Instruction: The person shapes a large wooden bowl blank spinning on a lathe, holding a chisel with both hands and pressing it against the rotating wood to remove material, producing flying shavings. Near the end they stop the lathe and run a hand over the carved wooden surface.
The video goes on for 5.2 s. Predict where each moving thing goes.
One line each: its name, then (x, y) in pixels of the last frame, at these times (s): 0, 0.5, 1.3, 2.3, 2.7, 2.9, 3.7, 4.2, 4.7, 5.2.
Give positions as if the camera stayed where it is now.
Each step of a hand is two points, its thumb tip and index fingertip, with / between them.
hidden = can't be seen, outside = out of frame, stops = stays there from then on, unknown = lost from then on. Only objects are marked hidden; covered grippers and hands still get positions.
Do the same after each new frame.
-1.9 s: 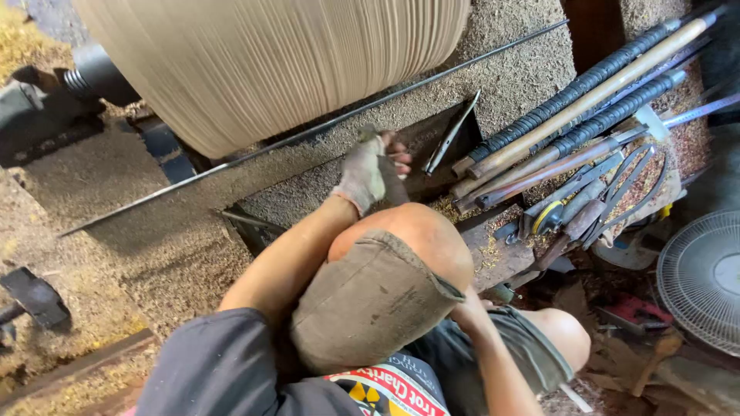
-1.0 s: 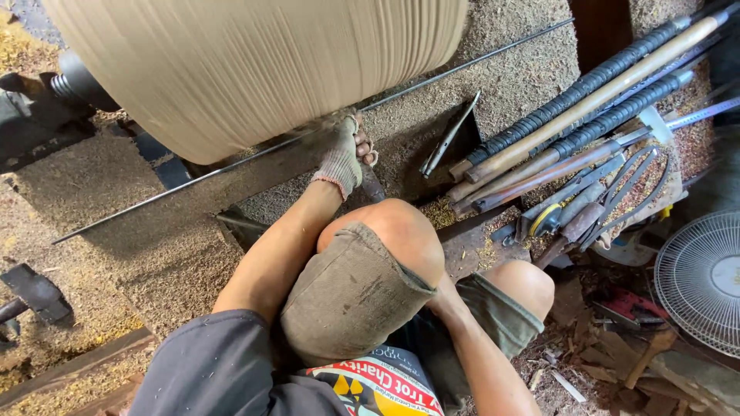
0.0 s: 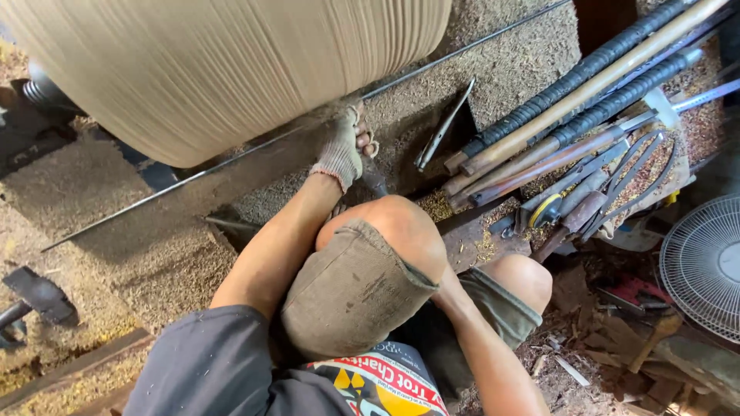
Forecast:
long dark metal turning chisel: (377, 187) (376, 188) (378, 192) (385, 192) (383, 192) (378, 191) (356, 193) (353, 190) (361, 192) (369, 192)
left hand: (356, 104)/(358, 115) (352, 104)/(355, 110) (353, 107)/(359, 111) (363, 107)/(370, 108) (355, 107)/(364, 107) (349, 108)/(358, 105) (334, 115)/(338, 119) (332, 114)/(337, 116) (343, 113)/(349, 115) (348, 108)/(353, 112)
right hand: (412, 269)/(409, 253) (421, 295)/(418, 278) (415, 265)/(413, 248) (411, 266)/(413, 257) (406, 264)/(409, 250) (403, 266)/(404, 254) (398, 267)/(399, 256) (428, 322)/(426, 309) (401, 270)/(401, 261) (400, 265)/(400, 257)

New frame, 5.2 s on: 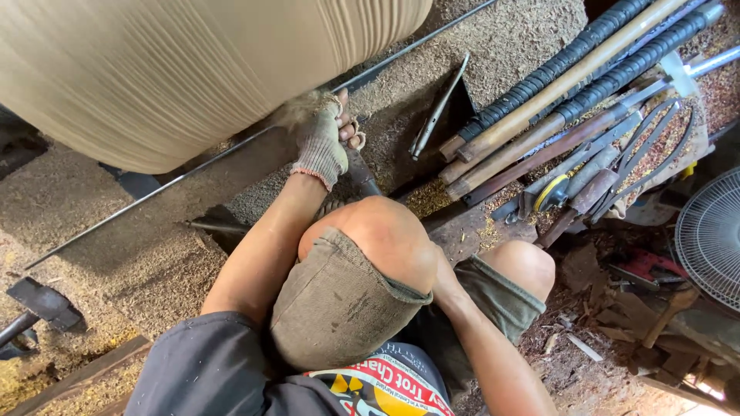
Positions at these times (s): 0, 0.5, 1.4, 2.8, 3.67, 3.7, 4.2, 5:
long dark metal turning chisel: (367, 183) (375, 178) (378, 178) (399, 165) (393, 165) (393, 164) (380, 170) (396, 174)
left hand: (340, 94)/(346, 99) (340, 92)/(348, 93) (355, 87)/(361, 89) (373, 73)/(382, 71) (364, 74)/(367, 84) (363, 75)/(367, 84) (347, 82)/(356, 76) (363, 95)/(371, 97)
right hand: (401, 257)/(401, 248) (407, 249)/(409, 231) (407, 251)/(407, 232) (426, 219)/(433, 235) (417, 232)/(426, 233) (417, 232)/(425, 233) (406, 235)/(412, 235) (431, 245)/(435, 238)

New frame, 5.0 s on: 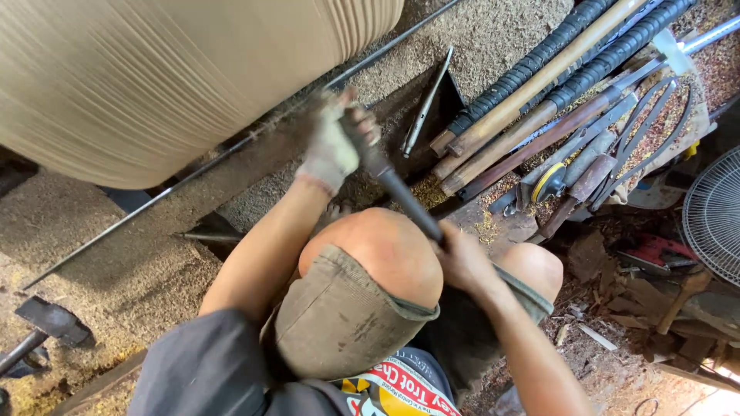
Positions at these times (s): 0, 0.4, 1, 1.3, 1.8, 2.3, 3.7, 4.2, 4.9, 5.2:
long dark metal turning chisel: (384, 173) (400, 153) (399, 154) (398, 153) (394, 156) (408, 152) (401, 153) (415, 149) stops
left hand: (345, 96)/(353, 97) (362, 63)/(376, 65) (365, 58)/(373, 72) (362, 57)/(370, 70) (362, 58)/(367, 75) (381, 57)/(385, 68) (370, 63)/(379, 59) (383, 69)/(385, 80) (382, 59)/(389, 55) (384, 57)/(381, 78)
right hand: (424, 243)/(430, 236) (425, 218)/(435, 220) (426, 216)/(437, 224) (424, 217)/(432, 221) (421, 218)/(430, 222) (434, 219)/(438, 218) (429, 214)/(438, 219) (437, 211)/(446, 221) (439, 208)/(454, 220) (438, 212)/(446, 219)

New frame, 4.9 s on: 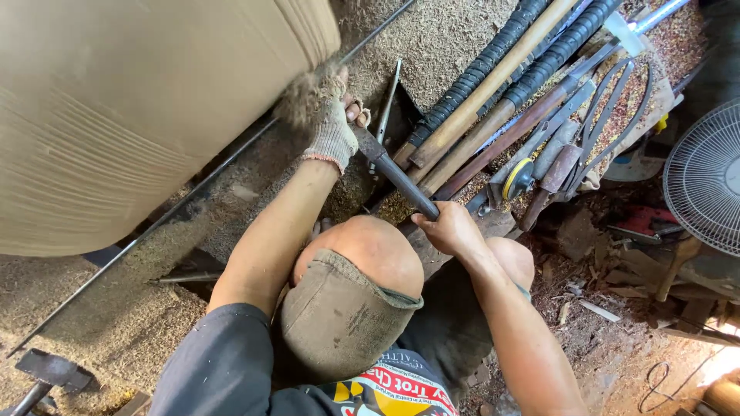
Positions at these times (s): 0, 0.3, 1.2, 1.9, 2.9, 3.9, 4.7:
long dark metal turning chisel: (382, 159) (378, 161) (367, 174) (352, 182) (395, 157) (398, 147) (390, 148)
left hand: (338, 74)/(346, 69) (337, 73)/(337, 95) (323, 87)/(322, 113) (302, 100)/(315, 92) (350, 74)/(359, 80) (351, 51)/(362, 67) (342, 55)/(352, 70)
right hand: (413, 217)/(429, 227) (412, 221)/(423, 226) (406, 236)/(411, 234) (392, 247)/(392, 239) (426, 223)/(444, 229) (430, 206)/(444, 213) (422, 208)/(438, 214)

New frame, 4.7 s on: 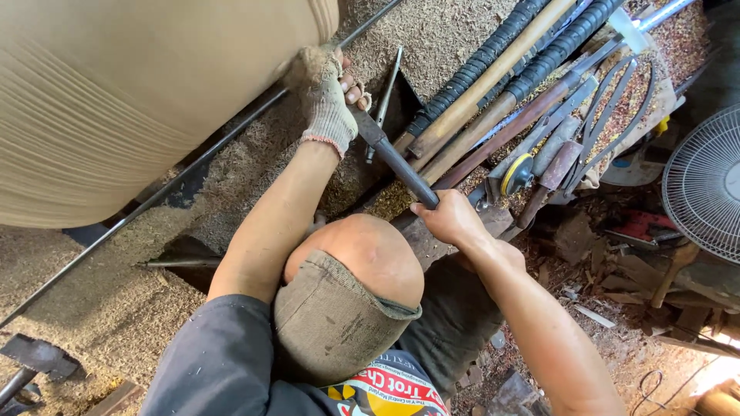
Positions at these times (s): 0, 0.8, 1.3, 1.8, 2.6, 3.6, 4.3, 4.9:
long dark metal turning chisel: (382, 144) (361, 160) (398, 137) (399, 133) (401, 135) stops
left hand: (333, 50)/(344, 65) (312, 69)/(322, 84) (354, 44)/(363, 52) (352, 38)/(364, 48) (355, 43)/(365, 50) (363, 47)/(370, 49) (359, 46)/(370, 51) (361, 56)/(368, 56)
right hand: (413, 206)/(429, 212) (395, 220)/(413, 228) (423, 203)/(440, 210) (430, 198)/(443, 202) (429, 198)/(442, 204) (439, 196)/(453, 200) (439, 198)/(452, 199) (437, 201)/(451, 205)

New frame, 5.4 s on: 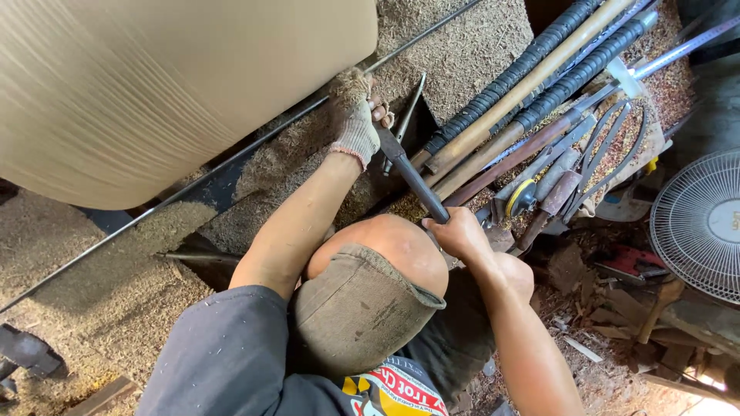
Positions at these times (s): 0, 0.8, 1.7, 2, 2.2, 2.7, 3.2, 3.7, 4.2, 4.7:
long dark metal turning chisel: (400, 158) (371, 175) (343, 171) (328, 169) (314, 176) (323, 211) (330, 206) (332, 203) (336, 201) (354, 196)
left hand: (366, 76)/(373, 85) (345, 108)/(350, 92) (309, 98)/(310, 113) (292, 106)/(301, 117) (278, 112)/(300, 114) (282, 133)/(292, 138) (287, 120)/(301, 131) (291, 120)/(301, 127) (293, 116)/(308, 124) (318, 110)/(325, 123)
right hand: (424, 223)/(440, 232) (403, 241)/(403, 236) (409, 273)/(413, 261) (384, 249)/(392, 236) (377, 262)/(386, 246) (363, 277)/(379, 272) (358, 269)/(375, 269) (363, 267)/(382, 267) (366, 264)/(384, 264) (383, 262)/(401, 263)

